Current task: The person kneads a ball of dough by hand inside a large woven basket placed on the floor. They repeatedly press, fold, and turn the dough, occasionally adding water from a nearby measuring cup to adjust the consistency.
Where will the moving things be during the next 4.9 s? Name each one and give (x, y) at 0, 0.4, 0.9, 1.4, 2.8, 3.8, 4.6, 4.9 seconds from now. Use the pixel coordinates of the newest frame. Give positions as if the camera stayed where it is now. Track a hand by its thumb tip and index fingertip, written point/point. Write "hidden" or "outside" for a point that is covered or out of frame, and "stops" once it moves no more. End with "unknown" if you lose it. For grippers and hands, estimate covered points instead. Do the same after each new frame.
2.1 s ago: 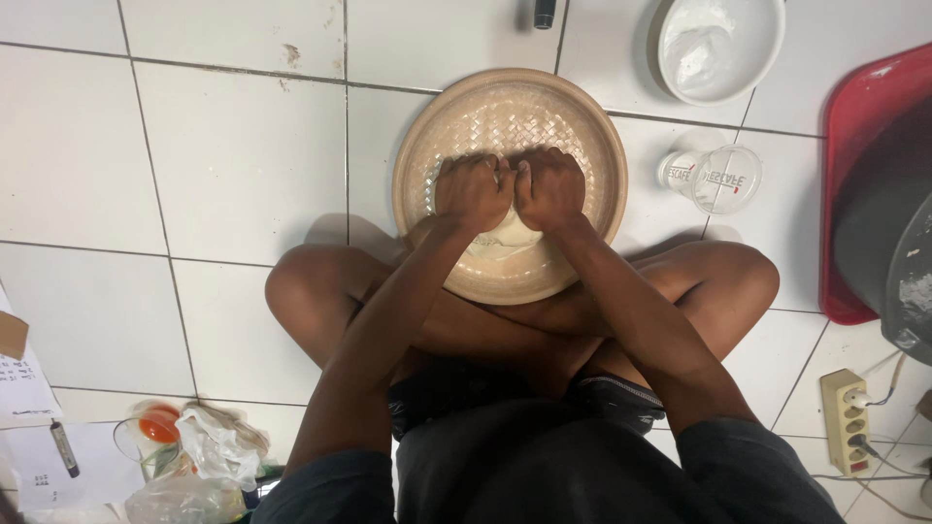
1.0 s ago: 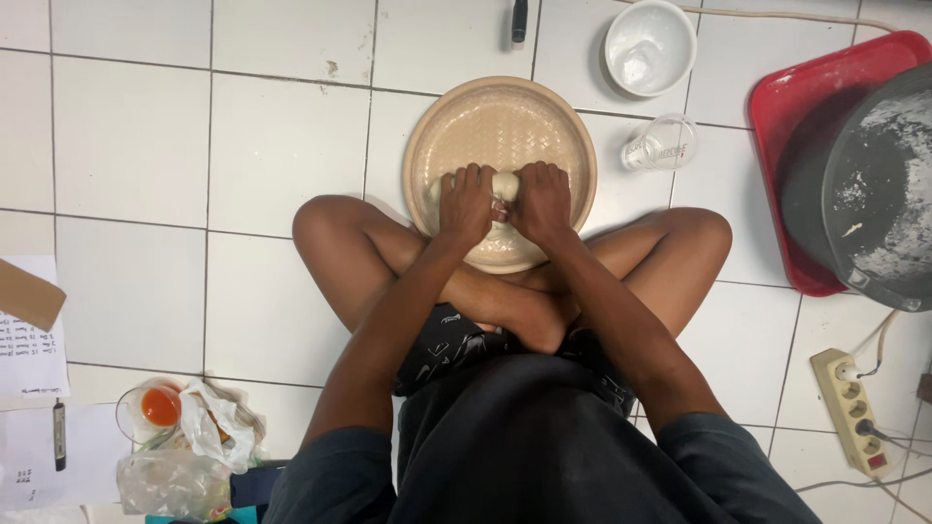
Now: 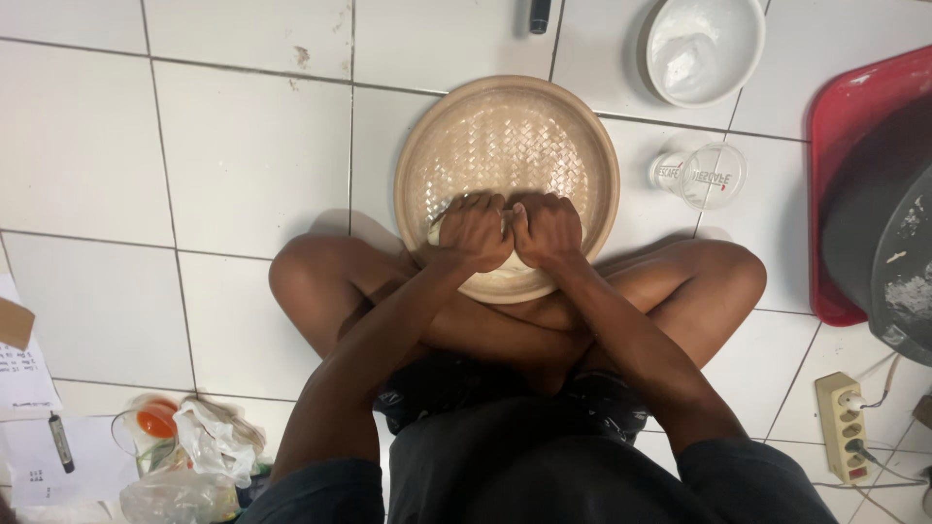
pale ball of dough: (502, 240) (506, 240) (501, 247) (513, 286) (494, 215) (501, 214) (494, 198) (487, 183)
left hand: (509, 224)/(498, 213) (513, 202)/(498, 199) (517, 204)/(498, 201) (519, 306)/(513, 252) (495, 217)/(494, 172) (506, 148)/(494, 157) (483, 126)/(484, 147) (490, 121)/(491, 130)
right hand: (513, 207)/(522, 216) (512, 185)/(523, 204) (526, 197)/(526, 219) (535, 302)/(530, 261) (472, 251)/(485, 214) (515, 142)/(514, 172) (516, 121)/(537, 106) (486, 170)/(523, 141)

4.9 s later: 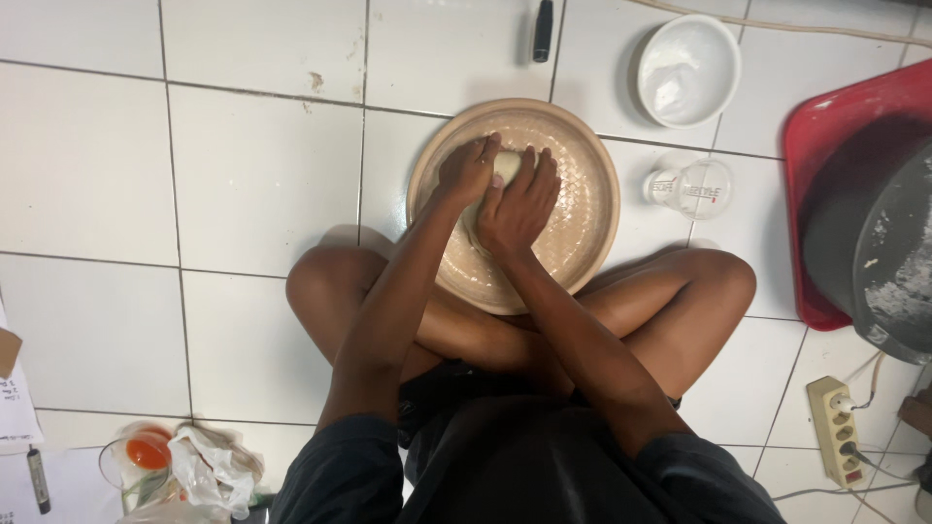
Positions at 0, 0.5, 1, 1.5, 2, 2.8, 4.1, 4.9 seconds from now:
pale ball of dough: (497, 191) (500, 188) (504, 200) (500, 200) (511, 231) (513, 247) (519, 252) (529, 268)
left hand: (498, 132)/(496, 142) (514, 138)/(499, 114) (512, 215)/(502, 146) (509, 196)/(502, 135) (498, 214)/(492, 165) (510, 218)/(506, 208) (528, 220)/(516, 205) (528, 302)/(523, 234)
right hand: (500, 176)/(533, 149) (499, 196)/(531, 153) (496, 202)/(508, 138) (501, 180)/(517, 141) (561, 250)/(533, 206) (519, 200)/(522, 219) (535, 222)/(529, 210) (546, 297)/(543, 240)

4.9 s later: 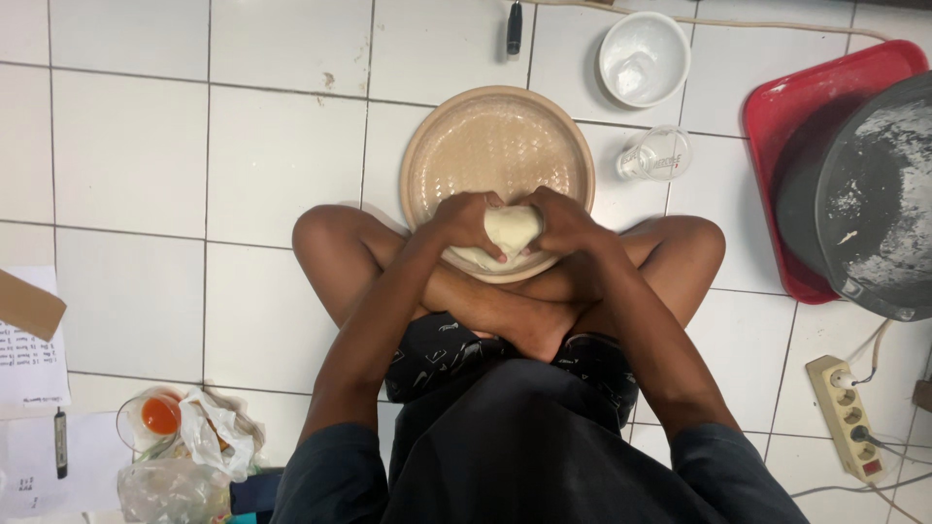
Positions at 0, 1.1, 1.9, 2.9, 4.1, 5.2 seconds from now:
pale ball of dough: (507, 233) (487, 189) (492, 182) (498, 233) (488, 224) (503, 228)
left hand: (506, 263)/(503, 207) (496, 150)/(489, 153) (492, 131)/(489, 145) (503, 199)/(493, 203) (498, 185)/(494, 185) (502, 237)/(502, 210)
right hand: (521, 256)/(519, 208) (489, 148)/(500, 153) (489, 121)/(500, 147) (505, 209)/(505, 207) (501, 180)/(504, 192) (530, 233)/(513, 210)

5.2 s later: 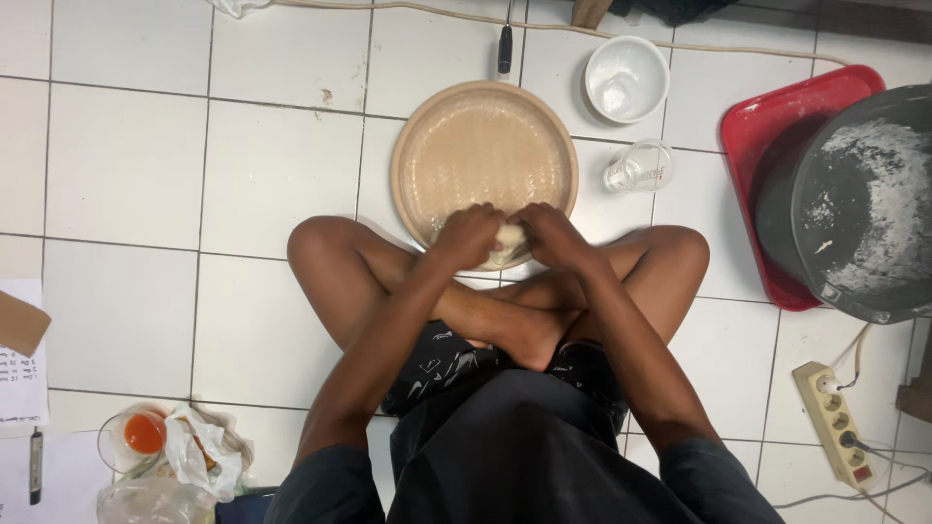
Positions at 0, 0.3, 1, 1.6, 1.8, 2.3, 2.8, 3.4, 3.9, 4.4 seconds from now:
pale ball of dough: (501, 239) (515, 247) (493, 195) (478, 175) (483, 185) (481, 213) (492, 209) (490, 192) (479, 195) (481, 164)
left hand: (500, 247)/(501, 221) (502, 258)/(507, 225) (501, 199)/(483, 169) (472, 134)/(466, 133) (461, 154)/(469, 160) (499, 240)/(483, 211) (495, 162)/(484, 164) (493, 132)/(485, 152) (490, 143)/(486, 148) (499, 108)/(489, 145)
right hand: (527, 244)/(510, 222) (560, 226)/(540, 193) (562, 173)/(543, 202) (470, 193)/(500, 160) (478, 196)/(504, 162) (469, 168)/(469, 168) (500, 165)/(493, 165) (505, 139)/(506, 154) (490, 136)/(510, 135) (479, 152)/(503, 134)

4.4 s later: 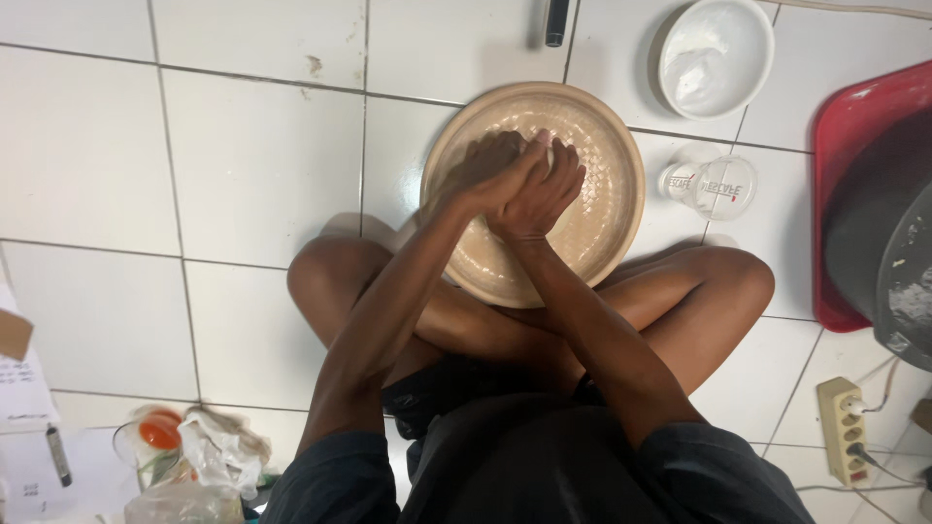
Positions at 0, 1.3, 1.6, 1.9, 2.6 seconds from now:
pale ball of dough: (517, 186) (530, 254) (542, 258) (527, 256) (520, 220)
left hand: (551, 134)/(528, 158) (526, 293)/(528, 233) (541, 219)/(523, 196) (517, 224)/(508, 214) (535, 164)/(514, 179)
right hand: (515, 167)/(546, 140) (560, 272)/(546, 237) (561, 293)/(551, 287) (523, 217)/(532, 216) (527, 157)/(537, 190)

